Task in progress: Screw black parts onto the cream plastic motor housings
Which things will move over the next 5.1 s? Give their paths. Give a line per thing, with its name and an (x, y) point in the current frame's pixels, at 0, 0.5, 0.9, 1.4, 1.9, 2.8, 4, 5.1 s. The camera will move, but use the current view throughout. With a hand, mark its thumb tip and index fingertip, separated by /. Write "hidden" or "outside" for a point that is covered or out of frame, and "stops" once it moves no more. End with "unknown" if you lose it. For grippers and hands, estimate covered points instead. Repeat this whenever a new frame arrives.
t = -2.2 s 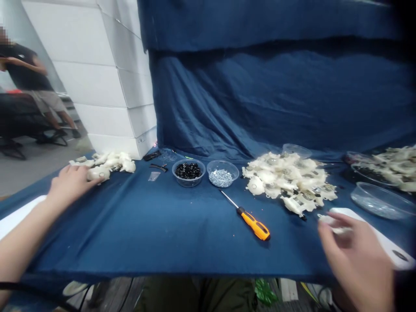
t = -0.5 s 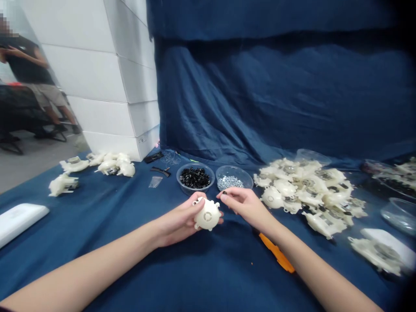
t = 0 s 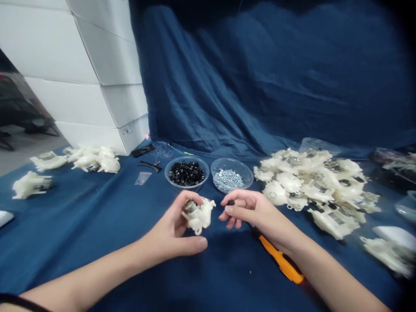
cream plastic motor housing: (198, 215) (195, 217) (199, 212) (199, 221) (199, 224) (195, 217) (191, 219) (191, 219)
small black plastic part: (231, 203) (220, 209) (222, 207) (222, 208) (218, 217) (218, 214) hidden (195, 210)
left hand: (210, 238)/(202, 207) (210, 234)/(203, 202) (206, 226)/(203, 189) (210, 237)/(209, 201) (209, 237)/(210, 202) (201, 227)/(207, 203) (189, 197)/(190, 198) (195, 216)/(200, 208)
right hand: (224, 207)/(220, 205) (221, 212)/(213, 206) (221, 207)/(218, 206) (223, 216)/(221, 206) (221, 225)/(220, 214) (220, 219)/(214, 214) (230, 175)/(236, 175) (205, 215)/(202, 209)

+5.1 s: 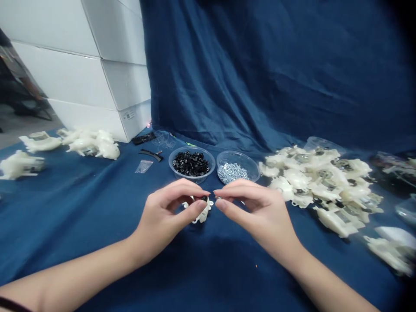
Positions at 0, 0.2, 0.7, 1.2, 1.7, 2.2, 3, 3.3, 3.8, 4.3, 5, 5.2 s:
small black plastic part: (204, 199) (206, 201) (207, 204) (207, 203) (207, 204) (207, 206) (212, 211) (204, 196) (208, 206) (208, 205) (211, 210) (212, 215)
small silver screw: (216, 198) (212, 202) (212, 204) (211, 204) (211, 204) (211, 206) (209, 199) (208, 196) (211, 206) (211, 205) (212, 206) (208, 199)
left hand: (204, 205)/(210, 197) (205, 207)/(211, 200) (206, 209)/(214, 203) (206, 208)/(213, 203) (204, 208)/(211, 201) (205, 210)/(213, 206) (204, 213)/(216, 209) (201, 204)/(206, 197) (204, 214)/(212, 206) (204, 211)/(212, 205) (205, 213)/(215, 211) (206, 216)/(220, 213)
right hand: (216, 205)/(213, 197) (217, 208)/(214, 200) (217, 208)/(210, 200) (214, 210)/(208, 202) (214, 207)/(209, 201) (213, 209)/(213, 206) (217, 204)/(214, 215) (218, 210)/(215, 198) (218, 209)/(213, 202) (218, 210)/(210, 203) (216, 208)/(215, 219) (214, 206)/(224, 231)

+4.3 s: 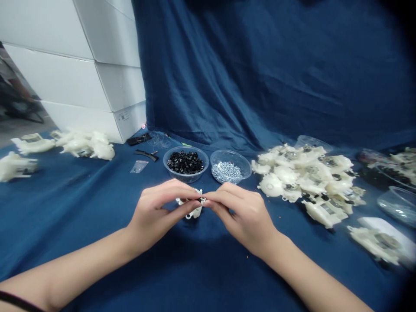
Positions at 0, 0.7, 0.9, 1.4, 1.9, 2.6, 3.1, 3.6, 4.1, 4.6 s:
orange and black screwdriver: (267, 228) (267, 228) (267, 228) (260, 228) (231, 180) (230, 195) (230, 196) (229, 195) (233, 190) (231, 192)
small black plastic part: (200, 200) (202, 205) (203, 208) (190, 182) (166, 160) (174, 164) stops
small silver screw: (203, 200) (203, 201) (200, 195) (192, 181) (168, 160) (176, 164) stops
left hand: (196, 206)/(203, 199) (197, 207)/(206, 204) (197, 210)/(210, 206) (188, 187)/(189, 180) (167, 159)/(171, 156) (174, 164)/(176, 159) (173, 163)/(176, 159) (173, 165)/(175, 160) (173, 167)/(177, 160) (173, 169)/(176, 159)
right hand: (210, 204)/(202, 198) (207, 203)/(207, 214) (205, 200)/(214, 224) (255, 233)/(264, 230) (231, 186)/(226, 173) (228, 200)/(222, 182) (227, 201)/(221, 183) (227, 201)/(221, 183) (231, 195)/(228, 178) (229, 198)/(226, 185)

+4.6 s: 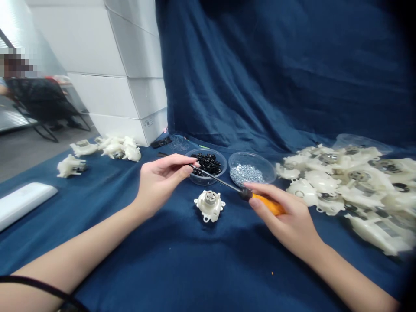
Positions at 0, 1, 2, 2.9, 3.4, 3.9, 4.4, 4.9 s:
orange and black screwdriver: (252, 197) (251, 196) (251, 198) (253, 197) (253, 199) (253, 200) (249, 203) (264, 196)
small black plastic part: (194, 166) (195, 167) (196, 168) (198, 171) (198, 173) (198, 173) (199, 174) (197, 169)
small silver screw: (196, 166) (198, 168) (198, 169) (201, 172) (200, 173) (201, 173) (201, 175) hidden
left hand: (192, 169)/(194, 160) (195, 168)/(196, 162) (194, 170)/(196, 163) (197, 174)/(200, 168) (198, 175)/(201, 169) (200, 176)/(202, 170) (200, 176)/(202, 171) (198, 173)/(200, 167)
right hand: (249, 202)/(246, 188) (248, 200)/(246, 190) (250, 198)/(246, 200) (246, 203)/(250, 196) (245, 209)/(252, 197) (244, 208)/(250, 197) (244, 203)/(243, 206) (256, 204)/(257, 198)

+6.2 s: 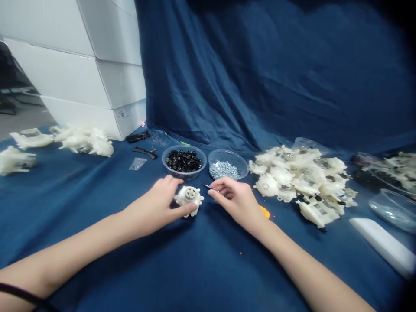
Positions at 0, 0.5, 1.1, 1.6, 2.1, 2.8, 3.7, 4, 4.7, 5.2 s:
cream plastic motor housing: (189, 199) (190, 202) (191, 202) (188, 212) (186, 216) (189, 216) (190, 216) (188, 213) (173, 185) (176, 186)
orange and black screwdriver: (257, 209) (257, 209) (257, 209) (257, 209) (257, 209) (257, 209) (257, 209) (243, 204) (233, 184) (228, 195)
small black plastic part: (209, 189) (204, 199) (205, 196) (201, 203) (199, 208) (200, 201) (198, 197) (194, 193) (164, 171) (168, 172)
left hand: (193, 207)/(187, 188) (196, 207)/(186, 200) (195, 215)/(193, 195) (200, 212)/(198, 201) (200, 205)/(200, 213) (203, 195)/(201, 204) (201, 197)/(197, 202) (198, 193)/(199, 199) (167, 175)/(173, 170) (170, 178)/(176, 172)
right hand: (210, 193)/(210, 190) (203, 204)/(201, 201) (206, 202)/(202, 191) (204, 207)/(200, 199) (206, 209)/(197, 205) (205, 203)/(205, 204) (206, 203)/(203, 205) (219, 202)/(216, 189) (235, 194)/(232, 182) (228, 202)/(223, 188)

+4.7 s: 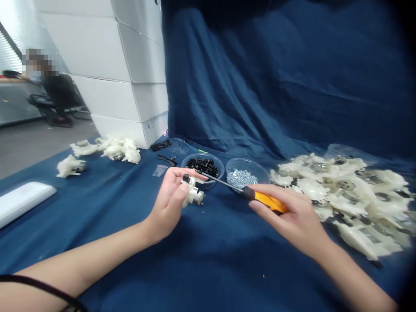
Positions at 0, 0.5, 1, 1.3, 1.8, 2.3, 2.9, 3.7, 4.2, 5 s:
cream plastic motor housing: (193, 192) (196, 192) (197, 193) (197, 192) (198, 195) (198, 196) (195, 193) (193, 194) (195, 196) (197, 200)
orange and black screwdriver: (255, 196) (250, 208) (252, 208) (254, 210) (257, 213) (256, 210) (251, 207) (251, 205) (252, 207) (259, 217)
small black plastic part: (186, 179) (189, 179) (189, 180) (191, 181) (195, 185) (194, 184) (191, 180) (190, 176) (193, 180) (195, 185)
left hand: (189, 182)/(194, 177) (191, 185)/(196, 180) (191, 186)/(196, 180) (193, 187)/(195, 184) (196, 189)/(197, 189) (196, 188)/(201, 185) (192, 184)/(198, 181) (193, 180)/(197, 181) (197, 183)/(201, 183) (198, 188)/(202, 187)
right hand: (257, 206)/(253, 193) (249, 213)/(243, 198) (251, 213)/(246, 198) (254, 216)/(246, 205) (256, 216)/(249, 208) (257, 211)/(253, 203) (255, 208)/(253, 199) (253, 216)/(256, 203) (254, 212)/(252, 206) (261, 221)/(255, 210)

